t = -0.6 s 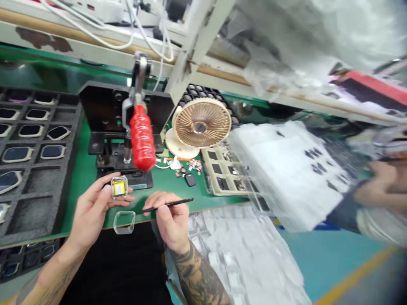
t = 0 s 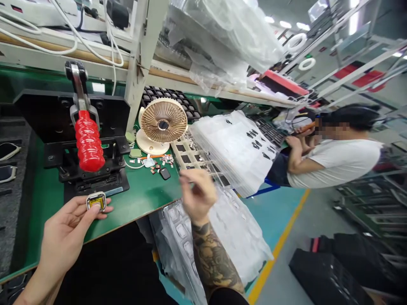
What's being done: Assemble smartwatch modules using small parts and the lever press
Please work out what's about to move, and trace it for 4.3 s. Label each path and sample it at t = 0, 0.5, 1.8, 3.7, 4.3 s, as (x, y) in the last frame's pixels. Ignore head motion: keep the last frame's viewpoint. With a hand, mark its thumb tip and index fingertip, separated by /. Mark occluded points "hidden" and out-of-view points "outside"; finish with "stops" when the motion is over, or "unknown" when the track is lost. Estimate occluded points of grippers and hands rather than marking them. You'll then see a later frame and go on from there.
black tweezers: (189, 180) (134, 192) stops
smartwatch module with yellow battery: (96, 202) (100, 205) (107, 208) (97, 201) (99, 197)
cream watch back cover: hidden hidden hidden (207, 218) (108, 199)
left hand: (100, 204)/(99, 199) (102, 209)/(103, 200) (112, 211)/(115, 209) (105, 211)/(95, 187) (102, 204)/(99, 183)
right hand: (183, 176)/(180, 172) (188, 156)/(182, 152) (115, 201)/(112, 202) (206, 223)/(202, 216) (116, 204)/(108, 192)

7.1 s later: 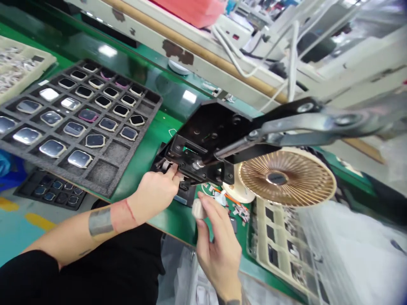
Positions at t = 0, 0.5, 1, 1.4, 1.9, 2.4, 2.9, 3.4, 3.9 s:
black tweezers: (198, 217) (198, 217) (198, 217) (198, 217) (220, 246) (195, 224) (198, 212) (201, 213) outside
red-handled press lever: hidden hidden (293, 182) (283, 179) stops
smartwatch module with yellow battery: (129, 133) (129, 133) (129, 133) (129, 131) (150, 195) (166, 192) (166, 195) (167, 189) (162, 193)
smartwatch with cream back: (198, 208) (121, 171) (102, 169) stops
left hand: (171, 180)/(176, 175) (119, 177)/(122, 164) (104, 154)/(114, 147) (133, 133)/(120, 137) (145, 190)/(152, 178) (169, 199)/(172, 185) (168, 201)/(174, 188) (167, 190)/(169, 178) (163, 196)/(164, 183)

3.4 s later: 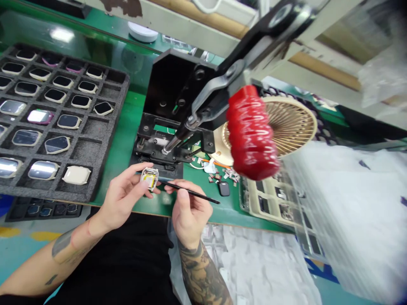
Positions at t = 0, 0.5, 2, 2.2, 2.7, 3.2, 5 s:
black tweezers: (190, 191) outside (190, 178) stops
smartwatch module with yellow battery: (149, 178) (147, 182) hidden (156, 188) (164, 204) (161, 197) (150, 188)
right hand: (177, 190)/(174, 184) outside/(394, 203) (298, 210)/(291, 206) (283, 199)/(277, 198) (171, 191)/(173, 192) (169, 200)/(169, 200) (250, 277)/(247, 268)

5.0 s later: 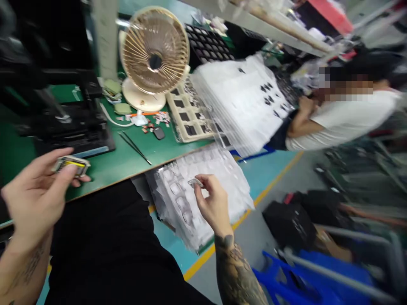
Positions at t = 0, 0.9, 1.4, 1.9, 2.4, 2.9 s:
red-handled press lever: (82, 30) (82, 30) (82, 30) (82, 30) hidden (105, 54)
smartwatch module with yellow battery: (72, 165) (64, 150) (62, 154) (69, 165) (56, 164) (57, 174)
cream watch back cover: (195, 182) (64, 165) (61, 151) (69, 164) hidden hidden
left hand: (79, 165)/(68, 148) (70, 162)/(59, 138) (57, 158)/(61, 142) (65, 170)/(68, 157) (71, 165)/(54, 158) (63, 183)/(52, 163)
right hand: (197, 184)/(194, 180) (78, 171)/(42, 161) (80, 163)/(52, 156) (73, 164)/(71, 163) unknown

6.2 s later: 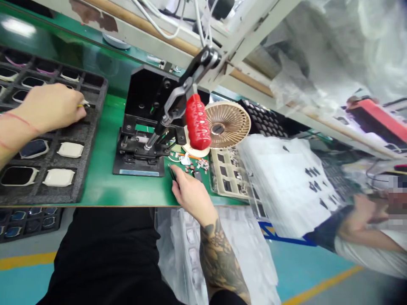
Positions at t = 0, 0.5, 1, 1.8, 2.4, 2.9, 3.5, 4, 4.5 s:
black tweezers: (172, 174) (191, 195) (168, 190) (174, 183) (323, 190) (170, 181) (169, 177) stops
smartwatch module with yellow battery: (84, 104) (140, 171) (136, 172) (135, 167) (157, 182) (152, 185) (152, 184) (151, 181) (145, 185)
left hand: (90, 100)/(72, 107) (136, 180)/(138, 167) (140, 180)/(142, 167) (137, 173)/(136, 161) (148, 184)/(147, 178) (142, 186)/(139, 177) (144, 187)/(141, 174) (149, 187)/(150, 185) (152, 191)/(152, 194)
right hand: (176, 182)/(170, 171) (180, 191)/(175, 184) (154, 185)/(154, 180) (161, 181)/(159, 178) (312, 178)/(305, 176) (179, 188)/(169, 180) (237, 156)/(234, 154) (198, 177)/(197, 174) (157, 183)/(153, 183)

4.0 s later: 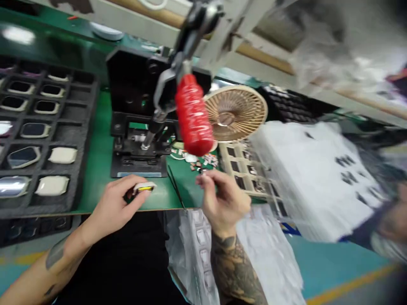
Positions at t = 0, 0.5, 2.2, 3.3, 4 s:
smartwatch module with yellow battery: (144, 187) (142, 192) (138, 181) (142, 187) (127, 184)
cream watch back cover: hidden hidden (256, 258) (142, 186) (127, 183)
left hand: (146, 192)/(148, 188) (149, 195)/(150, 198) (143, 188)/(137, 166) (138, 189)/(142, 184) (135, 193)/(128, 178)
right hand: (201, 177)/(199, 173) (154, 186)/(149, 188) (256, 263)/(254, 250) (149, 185)/(146, 184) unknown

